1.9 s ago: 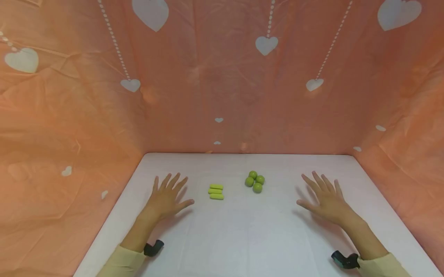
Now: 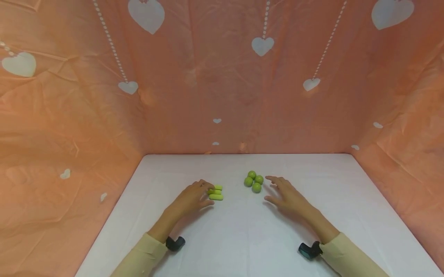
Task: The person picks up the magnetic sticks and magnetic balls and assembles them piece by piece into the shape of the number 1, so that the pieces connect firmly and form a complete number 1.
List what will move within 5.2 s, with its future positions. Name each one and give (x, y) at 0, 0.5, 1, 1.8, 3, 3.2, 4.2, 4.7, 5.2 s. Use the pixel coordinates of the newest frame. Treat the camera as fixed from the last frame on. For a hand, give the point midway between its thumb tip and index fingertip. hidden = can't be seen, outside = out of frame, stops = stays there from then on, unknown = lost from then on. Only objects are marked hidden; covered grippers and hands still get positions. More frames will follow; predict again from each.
yellow-green magnetic stick: (216, 197) (216, 197) (217, 197) (215, 202) (223, 202) (224, 203) (232, 204) (233, 205) (242, 206)
green magnetic ball: (257, 188) (257, 188) (257, 188) (256, 192) (246, 199) (245, 199) (243, 200) (243, 198) (253, 198)
left hand: (211, 197) (213, 199) (213, 200) (212, 204) (220, 205) (222, 205) (227, 207) (230, 208) (233, 203)
right hand: (263, 188) (257, 188) (253, 189) (253, 194) (244, 201) (243, 202) (240, 203) (240, 201) (249, 199)

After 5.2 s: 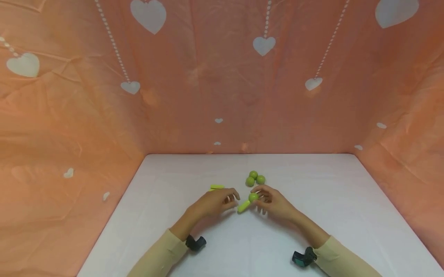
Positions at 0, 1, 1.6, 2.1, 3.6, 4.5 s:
yellow-green magnetic stick: (243, 206) (253, 206) (253, 206) (253, 206) (254, 204) (254, 202)
green magnetic ball: (254, 198) (263, 197) stops
green magnetic ball: (250, 182) (250, 182) (251, 182) (251, 182) (242, 188) (239, 199)
left hand: (235, 203) (243, 185) (247, 182) (249, 182) (240, 190) (237, 201)
right hand: (251, 199) (260, 198) stops

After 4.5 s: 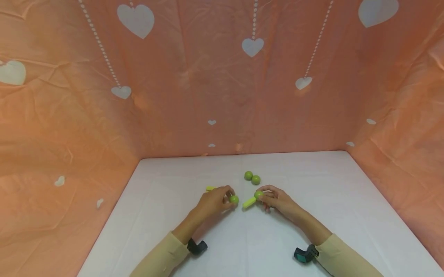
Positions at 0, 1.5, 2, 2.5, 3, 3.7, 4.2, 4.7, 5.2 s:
green magnetic ball: (234, 200) (237, 208) (239, 208) (239, 207) (236, 204) (237, 201) (240, 201) (244, 201) (245, 201)
left hand: (232, 201) (235, 211) (236, 210) (235, 209) (233, 206) (234, 203) (237, 203) (240, 202) (241, 202)
right hand: (256, 196) (256, 195) (256, 195) (255, 195) (254, 194) (253, 196) (250, 199) (248, 201) (247, 201)

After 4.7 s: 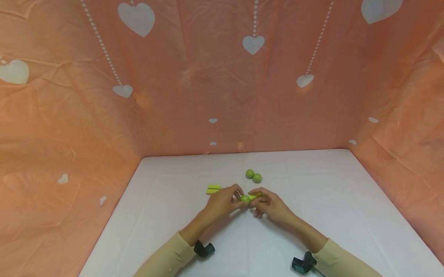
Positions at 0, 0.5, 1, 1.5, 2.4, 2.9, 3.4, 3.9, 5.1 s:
yellow-green magnetic stick: (253, 197) (253, 197) (254, 197) (257, 196) (261, 194) stops
green magnetic ball: (261, 192) (262, 191) (263, 189) (264, 188) (268, 185) stops
green magnetic ball: (245, 199) (247, 199) (247, 200) (250, 200) (256, 198) stops
yellow-green magnetic stick: (212, 192) (212, 192) (212, 192) (212, 192) (212, 192) (214, 192) (215, 194) (215, 195) (227, 200)
left hand: (241, 200) (242, 200) (241, 199) (230, 196) (213, 192) (211, 193) (211, 195) (212, 196) (224, 202)

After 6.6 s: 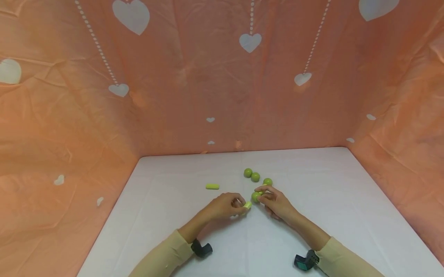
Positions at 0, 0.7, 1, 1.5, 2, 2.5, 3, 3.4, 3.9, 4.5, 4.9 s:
left hand: (244, 209) (247, 208) (248, 206) (244, 200) (241, 190) (242, 179) (243, 173) (245, 173) (245, 173) (244, 173) (241, 173)

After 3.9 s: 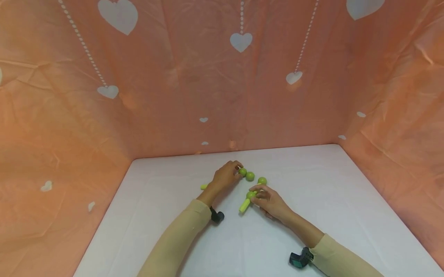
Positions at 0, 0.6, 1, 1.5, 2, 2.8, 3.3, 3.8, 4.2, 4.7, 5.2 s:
green magnetic ball: (242, 172) (241, 172) (238, 172) (237, 176) (235, 184) (231, 198) (228, 205) (229, 210) (232, 214) (234, 216) (236, 214)
left hand: (239, 172) (238, 172) (236, 173) (235, 176) (234, 185) (229, 200) (226, 207) (226, 212) (229, 215) (231, 217) (232, 216)

